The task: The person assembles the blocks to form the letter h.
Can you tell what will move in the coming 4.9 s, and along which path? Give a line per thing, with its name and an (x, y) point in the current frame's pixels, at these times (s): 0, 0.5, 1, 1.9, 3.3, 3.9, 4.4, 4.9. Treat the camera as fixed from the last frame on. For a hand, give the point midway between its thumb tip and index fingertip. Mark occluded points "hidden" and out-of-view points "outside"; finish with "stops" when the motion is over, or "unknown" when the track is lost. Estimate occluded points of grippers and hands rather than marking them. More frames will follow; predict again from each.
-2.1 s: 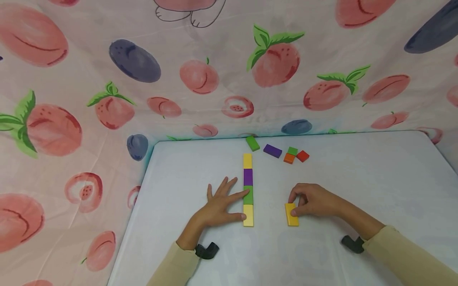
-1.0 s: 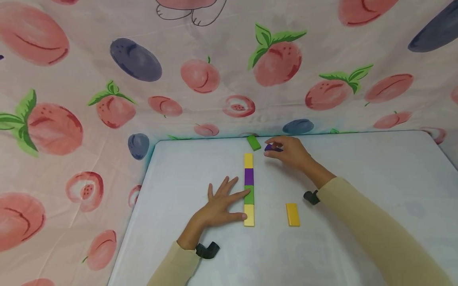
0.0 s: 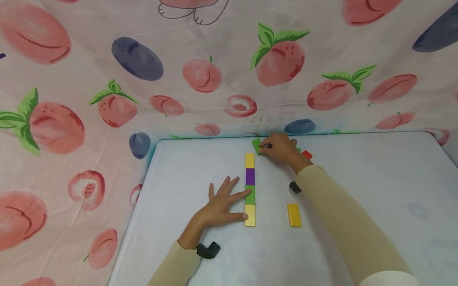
green rectangular block: (258, 146) (259, 147) (260, 149) (265, 153) (293, 165) (293, 179) (293, 186) (293, 189)
right hand: (260, 148) (260, 145) (260, 147) (264, 149) (292, 161) (293, 174) (294, 180) (293, 184)

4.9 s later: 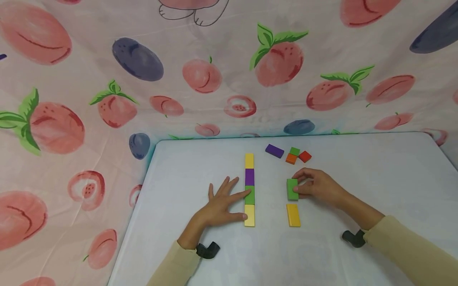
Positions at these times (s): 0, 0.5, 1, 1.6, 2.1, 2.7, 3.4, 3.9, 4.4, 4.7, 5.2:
right hand: (293, 184) (293, 186) (292, 186) (291, 187) (290, 187) (292, 189) (292, 189) (291, 190) (290, 194) stops

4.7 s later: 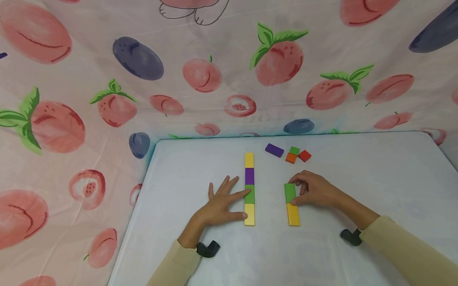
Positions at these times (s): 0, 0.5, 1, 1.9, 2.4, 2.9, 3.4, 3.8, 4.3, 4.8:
right hand: (290, 193) (290, 193) (290, 193) (290, 194) (290, 194) (290, 193) (287, 173) (283, 155) (279, 148) (280, 149)

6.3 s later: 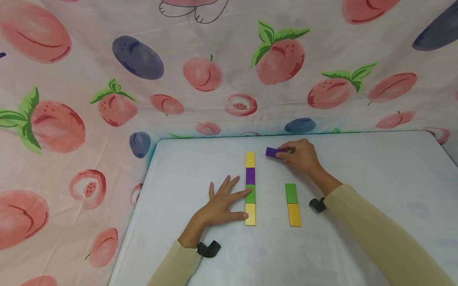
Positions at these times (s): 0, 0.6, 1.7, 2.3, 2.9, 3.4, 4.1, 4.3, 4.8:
purple rectangular block: (275, 153) (271, 161) (269, 169) (268, 168) stops
right hand: (278, 153) (275, 159) (272, 166) stops

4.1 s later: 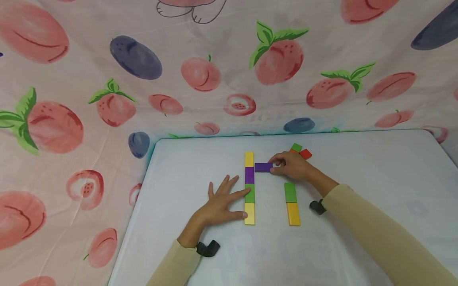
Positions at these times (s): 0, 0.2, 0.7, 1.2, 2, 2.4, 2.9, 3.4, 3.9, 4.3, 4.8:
right hand: (270, 167) (270, 167) (270, 168) (270, 168) (270, 168) (270, 168) (270, 168) (272, 165) (286, 154) (299, 144) (303, 148)

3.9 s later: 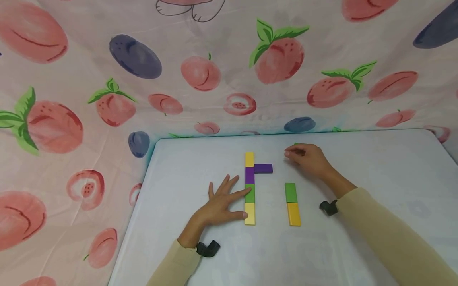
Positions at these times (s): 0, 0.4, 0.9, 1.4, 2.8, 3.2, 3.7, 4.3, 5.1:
red square block: (306, 154) (306, 154) (305, 155) (305, 154) (302, 159) (295, 163) (289, 166) (283, 168) (280, 169)
right hand: (286, 153) (299, 143) (304, 147) (305, 152) (300, 158) (295, 160) (289, 162) (284, 164) (281, 166)

